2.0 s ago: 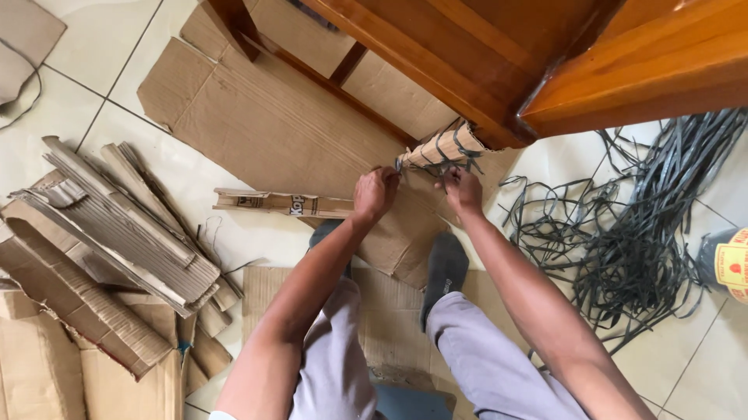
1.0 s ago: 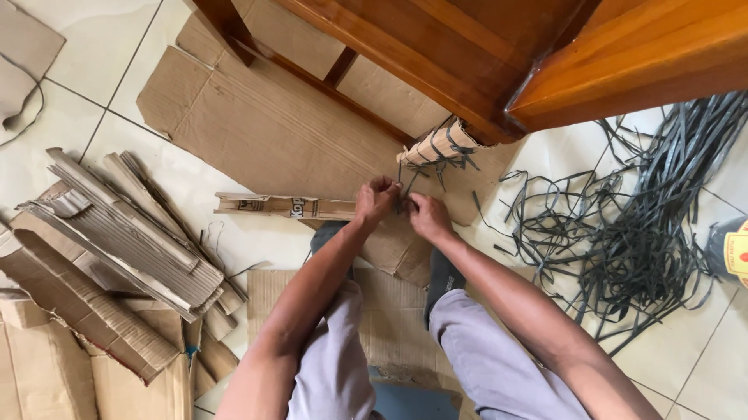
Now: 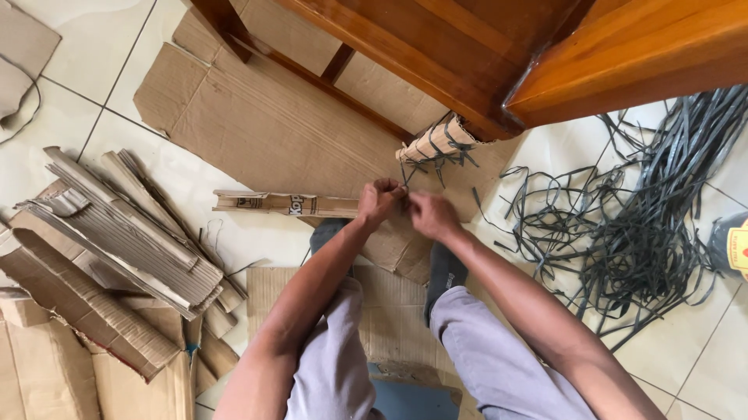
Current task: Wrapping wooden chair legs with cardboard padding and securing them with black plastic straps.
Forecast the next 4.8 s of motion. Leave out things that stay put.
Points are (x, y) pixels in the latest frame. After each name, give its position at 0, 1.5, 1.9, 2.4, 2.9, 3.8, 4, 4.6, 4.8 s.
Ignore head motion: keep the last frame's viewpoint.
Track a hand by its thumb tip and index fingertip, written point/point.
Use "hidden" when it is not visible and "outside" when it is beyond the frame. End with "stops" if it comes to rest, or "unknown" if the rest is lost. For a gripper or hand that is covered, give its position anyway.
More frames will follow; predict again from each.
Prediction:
black plastic strap: (407, 177) (407, 165) (406, 164) (410, 167) (418, 163) (420, 164) (420, 163) (411, 166) (412, 163)
left hand: (404, 191)/(404, 191) (401, 165)/(401, 171) (404, 173)/(403, 163) (393, 179)/(393, 176) (391, 180)/(395, 176) (385, 177)/(397, 168) (390, 183)/(399, 178) (405, 173)/(409, 171) (408, 164)/(409, 169)
right hand: (414, 209)/(412, 205) (414, 175)/(412, 173) (408, 177)/(407, 172) (418, 176)/(417, 171) (427, 161)/(435, 168) (427, 167)/(429, 168) (422, 168)/(425, 167) (419, 174)/(414, 167) (416, 169)/(416, 163)

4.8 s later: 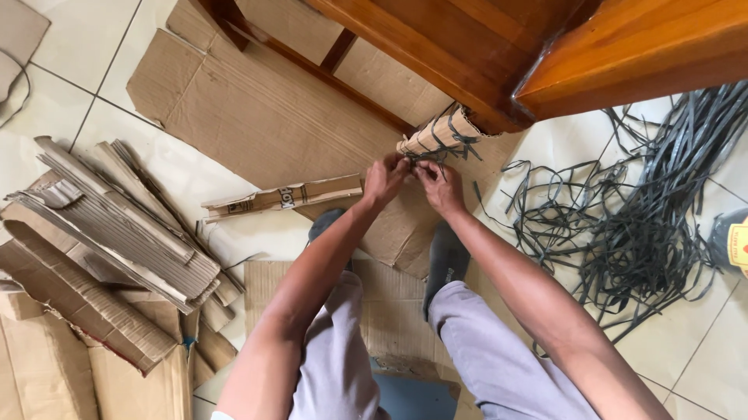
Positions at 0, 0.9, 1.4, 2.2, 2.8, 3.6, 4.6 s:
black plastic strap: (411, 161) (413, 162) (410, 164) (410, 162) (409, 162) (411, 155) (399, 145)
left hand: (408, 162)/(409, 166) (410, 167)/(413, 170) (412, 173)/(415, 166) (411, 167)/(409, 164) (400, 160)/(399, 165) (391, 151)/(388, 155) (362, 167)/(365, 159)
right hand: (416, 167)/(416, 161) (416, 174)/(414, 169) (416, 170)/(420, 169) (412, 174)/(410, 165) (419, 173)/(420, 166) (431, 168)/(440, 167) (423, 166)/(424, 163)

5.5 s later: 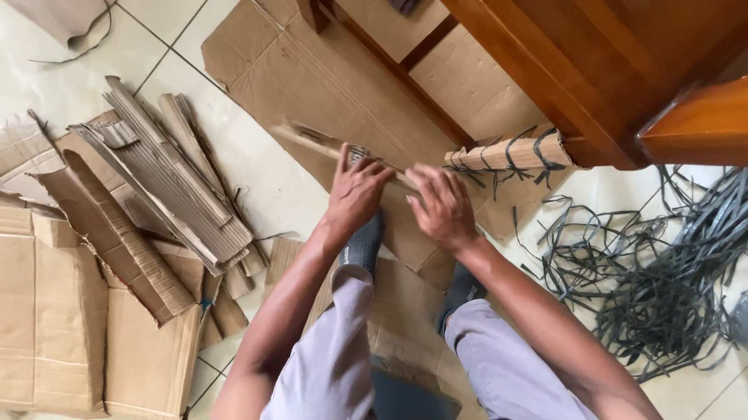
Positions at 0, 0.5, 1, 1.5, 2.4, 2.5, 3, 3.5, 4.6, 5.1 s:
folded printed cardboard strip: (351, 155) (388, 82) (390, 71) (397, 73) (422, 140) (424, 150) (438, 158) (440, 161) (473, 198) (473, 198)
black plastic strap: hidden hidden hidden hidden hidden hidden hidden hidden (577, 252) (520, 231)
left hand: (384, 179)/(391, 179) (392, 128)/(392, 86) (394, 111)/(399, 67) (385, 77)/(394, 31) (410, 152)/(386, 130) (414, 162)/(387, 141) (415, 169)/(400, 143) (407, 173)/(392, 147) (480, 310)/(480, 301) (479, 264)/(479, 249)
right hand: (410, 194)/(406, 169) (426, 136)/(425, 111) (432, 132)/(427, 93) (446, 132)/(441, 87) (473, 157)/(455, 132) (468, 160)/(469, 151) (476, 173)/(478, 166) (468, 177)/(484, 137) (568, 269)/(580, 262) (492, 266)/(493, 253)

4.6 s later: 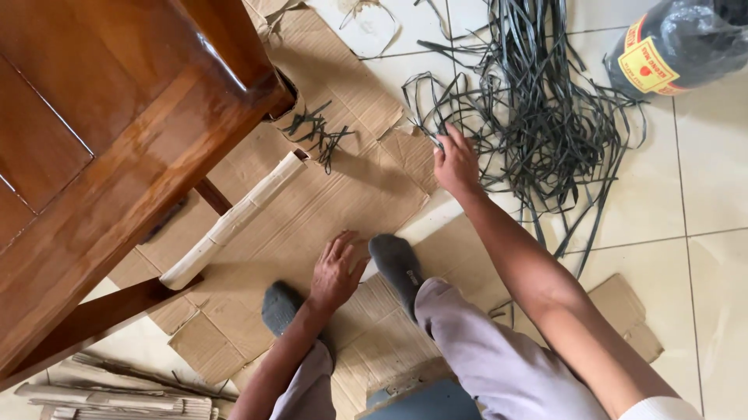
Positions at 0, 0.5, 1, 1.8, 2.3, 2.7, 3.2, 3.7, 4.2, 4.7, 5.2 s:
folded printed cardboard strip: (234, 219) (234, 219) (234, 219) (234, 219) (254, 187) (242, 204) (229, 215) (229, 216) (240, 209) stops
black plastic strap: (428, 132) (344, 175) (312, 227) (301, 179) (344, 183) (347, 192) (315, 208) (320, 208) (324, 199) (299, 154) (299, 153)
left hand: (370, 259)/(362, 252) (335, 229)/(331, 216) (301, 219)/(319, 223) (326, 233)/(318, 221) (307, 140)/(303, 124) (301, 154)/(293, 144) (281, 155)/(280, 169) (276, 152)/(274, 152) (281, 149)/(272, 136) (276, 157)/(290, 134) (305, 154)/(300, 145)
right hand: (436, 150)/(437, 137) (355, 217)/(343, 208) (328, 233)/(328, 223) (313, 174)/(317, 186) (323, 161)/(327, 169) (330, 163)/(329, 169) (303, 155)/(307, 160) (300, 151)/(311, 163) (303, 166)/(299, 172) (290, 141)/(292, 143) (289, 111)/(286, 118)

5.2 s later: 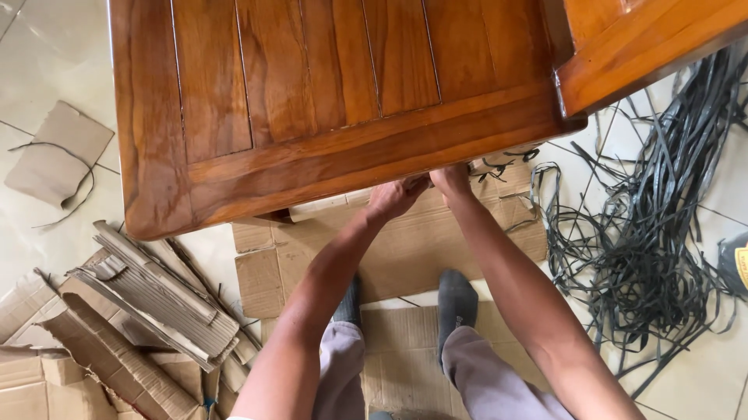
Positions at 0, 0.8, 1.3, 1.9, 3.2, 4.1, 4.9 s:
left hand: (433, 181)/(429, 173) (422, 177)/(419, 173) (420, 174)/(415, 172) (409, 178)/(416, 169) (427, 181)/(419, 178) (430, 194)/(414, 187) (429, 183)/(423, 180)
right hand: (439, 144)/(429, 148) (423, 192)/(435, 186) (419, 192)/(416, 198) (441, 205)/(430, 206) (433, 182)/(437, 183) (438, 178)/(435, 182) (435, 176)/(434, 180)

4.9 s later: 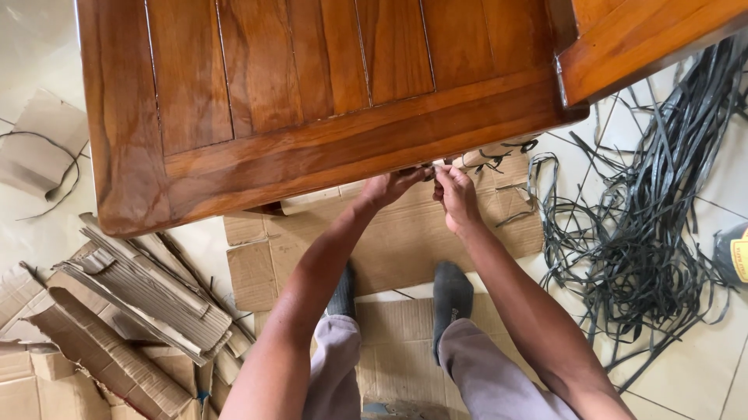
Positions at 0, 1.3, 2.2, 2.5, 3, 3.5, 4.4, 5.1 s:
left hand: (428, 175)/(422, 172) (393, 169)/(395, 153) (426, 176)/(415, 172) (430, 177)/(414, 171) (432, 175)/(416, 167) (427, 172)/(411, 169) (422, 170)/(411, 166) (428, 178)/(413, 170)
right hand: (435, 168)/(434, 172) (440, 190)/(438, 192) (432, 171)/(427, 174) (427, 166)/(430, 170) (423, 176)/(423, 172) (430, 174)/(426, 173) (433, 194)/(430, 195) (437, 205)/(432, 206)

